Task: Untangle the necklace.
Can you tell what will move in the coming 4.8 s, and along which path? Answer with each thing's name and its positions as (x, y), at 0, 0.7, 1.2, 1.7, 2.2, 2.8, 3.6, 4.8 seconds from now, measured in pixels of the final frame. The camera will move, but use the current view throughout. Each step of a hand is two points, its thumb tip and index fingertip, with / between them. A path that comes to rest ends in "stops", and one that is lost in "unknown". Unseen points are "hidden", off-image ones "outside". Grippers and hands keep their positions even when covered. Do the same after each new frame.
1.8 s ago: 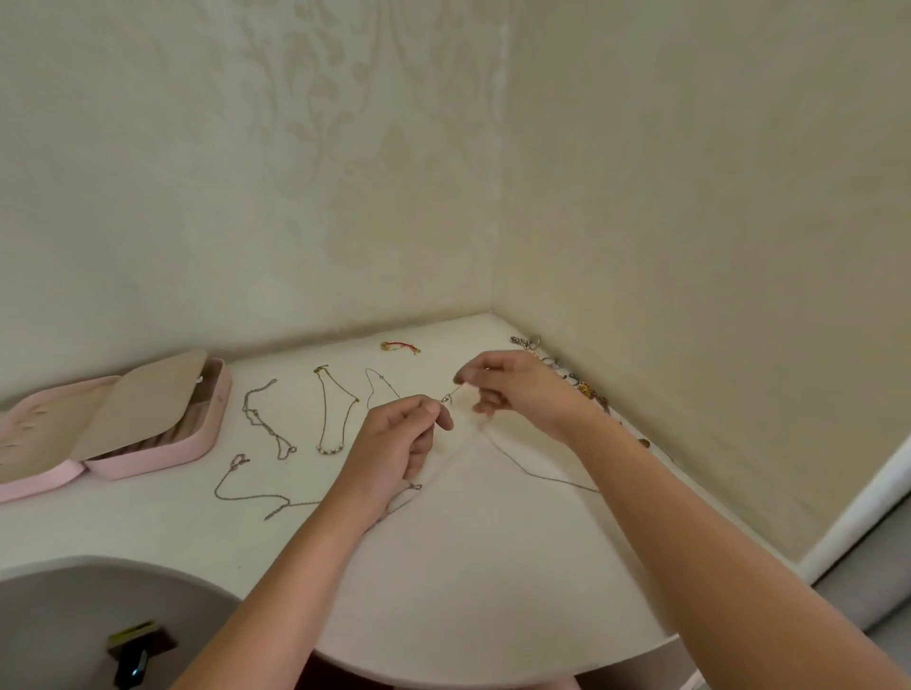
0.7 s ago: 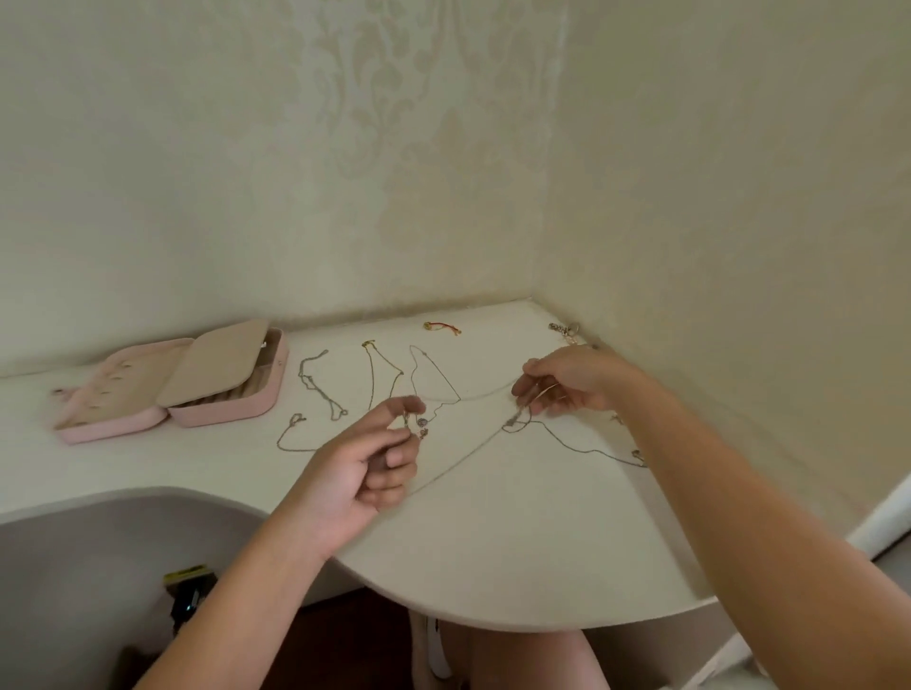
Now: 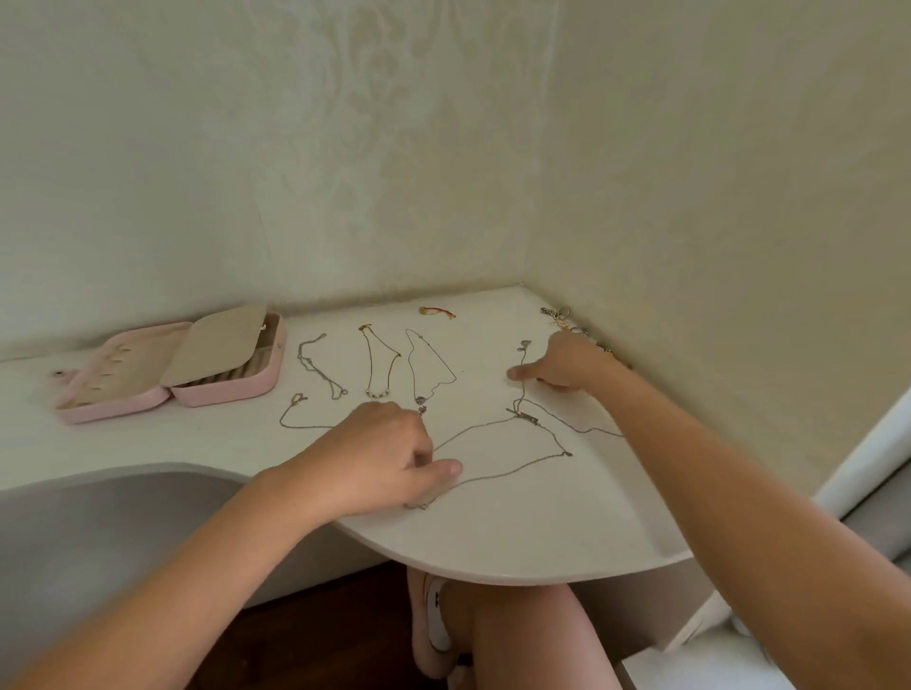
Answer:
silver necklace with rectangular pendant: (491, 455) (448, 473) stops
thin necklace with round pendant: (548, 411) (512, 398) (529, 339) (518, 319) (399, 293) (443, 374) (533, 402) (529, 405)
left hand: (462, 461)/(419, 487) (487, 488)/(524, 455) (482, 502)/(515, 469) (479, 230)/(491, 256) (269, 255)/(269, 252) (377, 245)/(379, 255) (530, 346)/(566, 355) (526, 355)/(561, 349)
right hand: (510, 374)/(551, 377) (515, 298)/(507, 297) (541, 179)/(538, 191) (481, 208)/(488, 222) (529, 327)/(526, 341) (545, 337)/(536, 339) (513, 423)/(528, 401) (532, 418)/(536, 396)

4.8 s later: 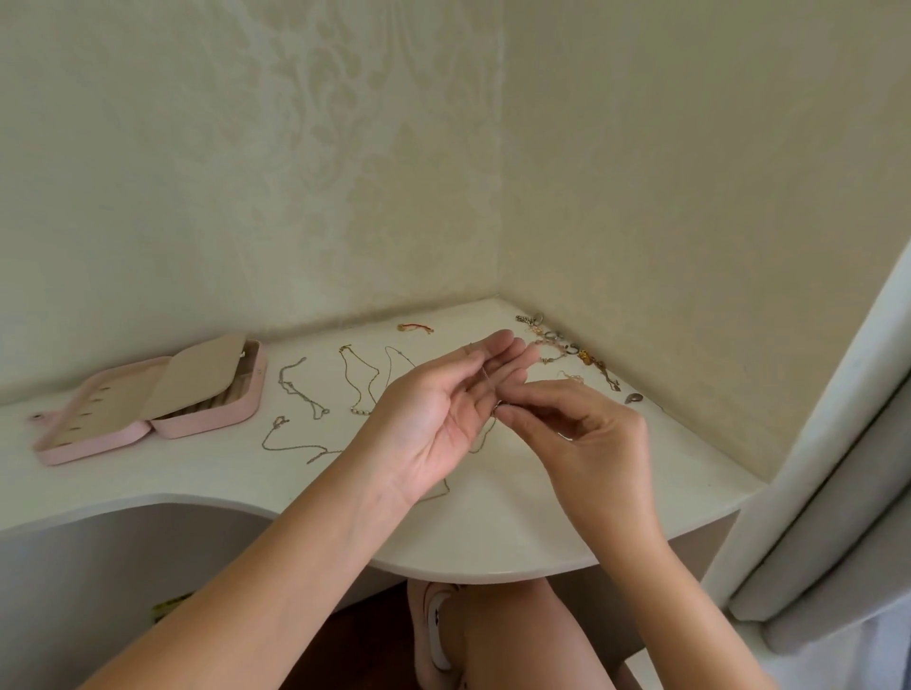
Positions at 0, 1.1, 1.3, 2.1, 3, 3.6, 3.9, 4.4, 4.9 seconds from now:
thin necklace with round pendant: (492, 398) (463, 339) (456, 336) (488, 480) (469, 505) (467, 504) stops
left hand: (490, 354)/(520, 345) (292, 300)/(314, 289) (275, 305)/(290, 297) (479, 317)/(489, 357) (497, 408)/(483, 464) (481, 433)/(483, 449) (467, 430)/(479, 446) (457, 440)/(474, 451) (461, 437)/(474, 442)
right hand: (497, 412)/(497, 388) (625, 289)/(636, 278) (606, 302)/(606, 290) (569, 270)/(564, 257) (494, 419)/(483, 419) (482, 443)/(477, 431) (485, 428)/(458, 418) (475, 425)/(460, 421) (471, 435)/(473, 428)

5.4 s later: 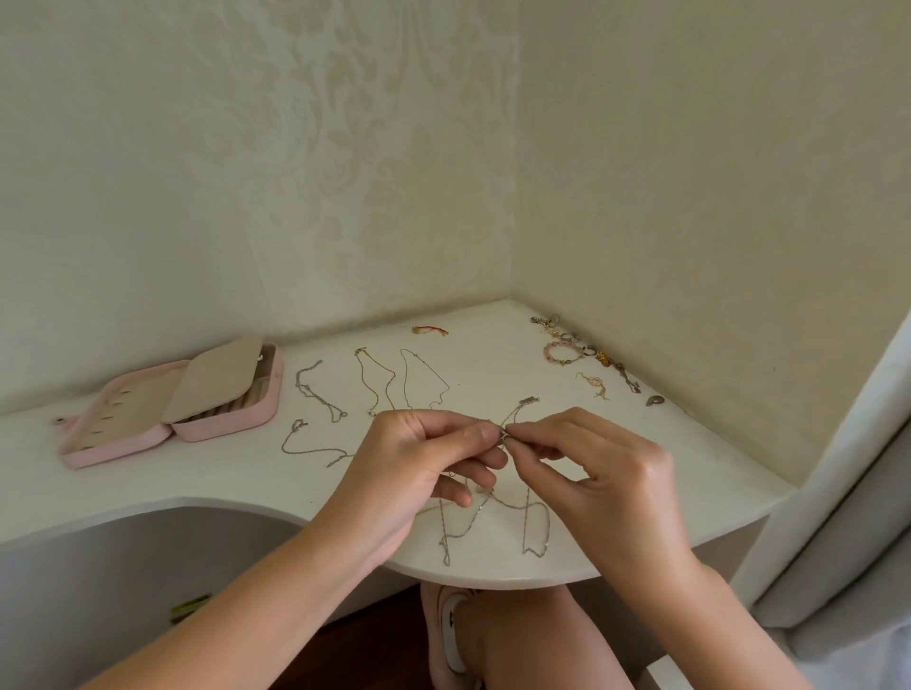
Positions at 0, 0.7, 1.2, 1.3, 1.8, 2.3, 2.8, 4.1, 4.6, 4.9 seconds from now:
thin necklace with round pendant: (491, 506) (488, 504) (487, 502) (487, 502) (490, 502) (491, 499) (493, 500) (523, 357) (516, 352) (513, 346)
left hand: (495, 433)/(510, 446) (478, 444)/(506, 459) (494, 434)/(517, 458) (496, 441)/(520, 457) (495, 443)/(519, 462) (492, 445)/(518, 458) (489, 445)/(511, 457) (455, 309)/(466, 314) (467, 309)/(469, 325) (478, 320)/(478, 317)
right hand: (518, 435)/(513, 431) (530, 415)/(523, 402) (518, 429)/(500, 419) (518, 428)/(497, 421) (520, 429)/(502, 429) (528, 415)/(505, 422) (526, 414)/(507, 416) (585, 374)/(572, 377) (570, 369)/(556, 367) (545, 365)/(543, 354)

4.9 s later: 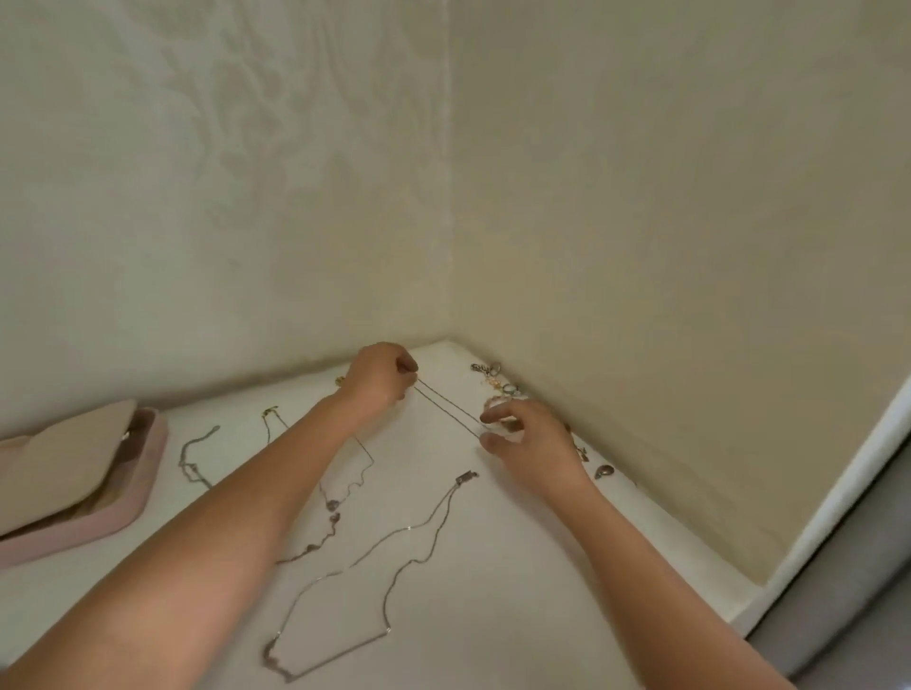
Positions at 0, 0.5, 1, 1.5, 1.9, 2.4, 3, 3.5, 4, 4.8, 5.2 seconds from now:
silver necklace with rectangular pendant: (367, 586) (373, 588) (413, 589) (456, 514) (464, 518) stops
thin necklace with round pendant: (448, 407) (443, 444) stops
long rose-gold chain: (309, 548) (309, 548) (309, 548) (309, 548) (224, 596) (318, 650) (325, 654) (313, 641) (294, 597) (424, 536) (499, 553)
left hand: (410, 374)/(411, 370) (328, 658)/(334, 624) outside (381, 491)/(384, 477) (242, 675)/(266, 578) outside (185, 556)/(196, 520) (179, 534)/(170, 528) (152, 510)/(169, 522) (245, 492)/(266, 491) (343, 472)/(374, 447)
right hand: (484, 434)/(481, 421) (416, 526)/(416, 489) (513, 535)/(500, 513) (531, 515)/(538, 510) (318, 588)/(275, 549) (402, 524)/(371, 524) (354, 533)/(353, 528) (321, 445)/(315, 442) (377, 437)/(358, 430) (558, 479)/(557, 481) (630, 506)/(625, 508)

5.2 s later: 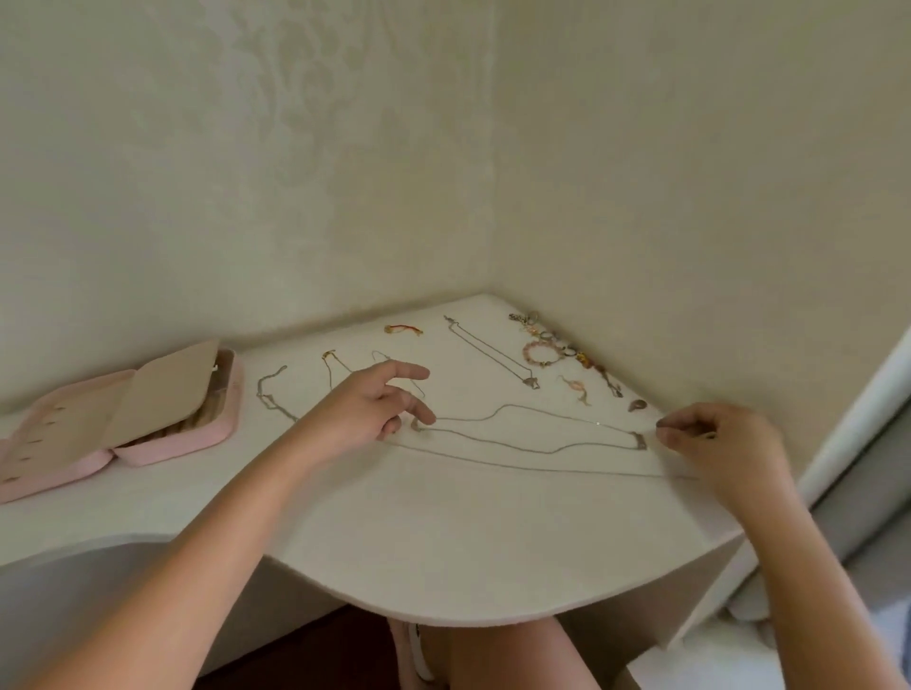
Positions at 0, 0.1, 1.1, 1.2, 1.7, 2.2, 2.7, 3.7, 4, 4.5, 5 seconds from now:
long rose-gold chain: (541, 469) (546, 474) (529, 471) (527, 471) (522, 453) (523, 463) stops
small teardrop pendant: (638, 405) (638, 405) (621, 391) (618, 382) (526, 388) (534, 389) (526, 395) (530, 390) (531, 389) (529, 387) (534, 379)
left hand: (405, 395)/(431, 376) (429, 401)/(448, 372) (479, 398)/(488, 392) (474, 398)/(484, 385) (503, 361)/(516, 356) (536, 363)/(540, 356) (529, 372)/(539, 363) (532, 369)/(538, 363) (533, 366)/(542, 358) (536, 368)/(546, 360) (529, 377)/(540, 368)
right hand: (662, 429)/(658, 430) (685, 432)/(672, 418) (632, 381)/(628, 382) (622, 372)/(617, 372) (525, 400)/(527, 382) (529, 409)/(558, 393) (522, 416)/(580, 404) (524, 414)/(588, 405) (525, 413)/(582, 404) (524, 412)/(590, 403) (525, 402)/(589, 395)

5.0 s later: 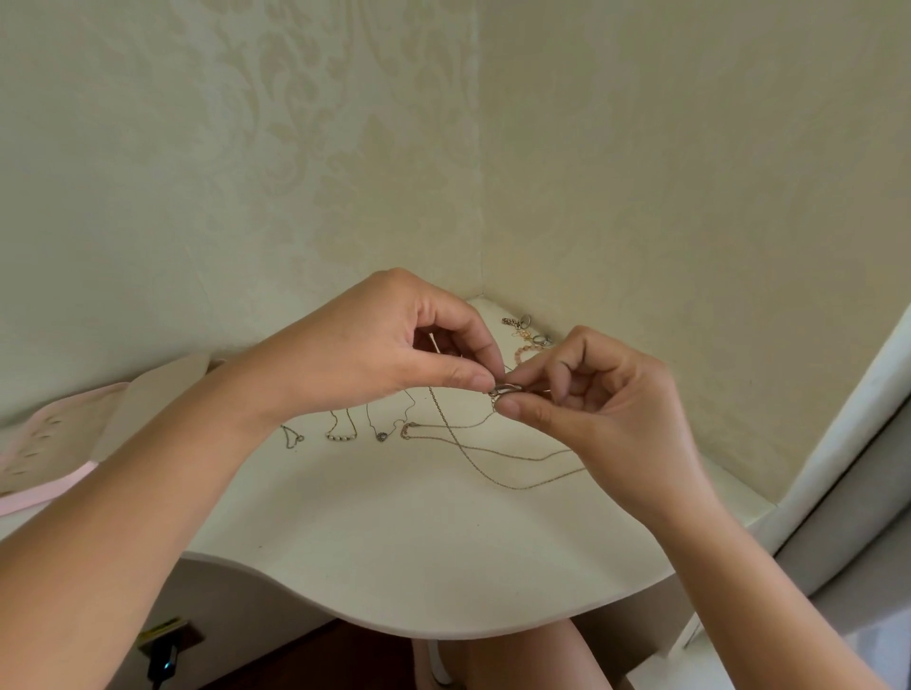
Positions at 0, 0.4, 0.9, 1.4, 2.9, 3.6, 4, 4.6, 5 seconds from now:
long rose-gold chain: (498, 481) (490, 491) (485, 495) (469, 510) (439, 533) (451, 560) (457, 565) (473, 575) (443, 577)
small teardrop pendant: (505, 390) (492, 387) (483, 408) (464, 428) (428, 460) (436, 454) (440, 441) (426, 424) (423, 418)
left hand: (501, 387)/(511, 379) (488, 394)/(484, 380) (485, 431)/(478, 420) (465, 443)/(458, 438) (407, 436)/(414, 438) (408, 442)/(414, 439) (404, 432)/(413, 429) (371, 401)/(389, 407) (380, 387)/(396, 411)
right hand: (499, 413)/(561, 405) (482, 402)/(534, 395) (478, 421)/(527, 404) (464, 436)/(503, 428) (411, 486)/(417, 465) (438, 454)/(432, 448) (448, 438)/(438, 434) (421, 444)/(432, 426) (439, 417)/(416, 411)

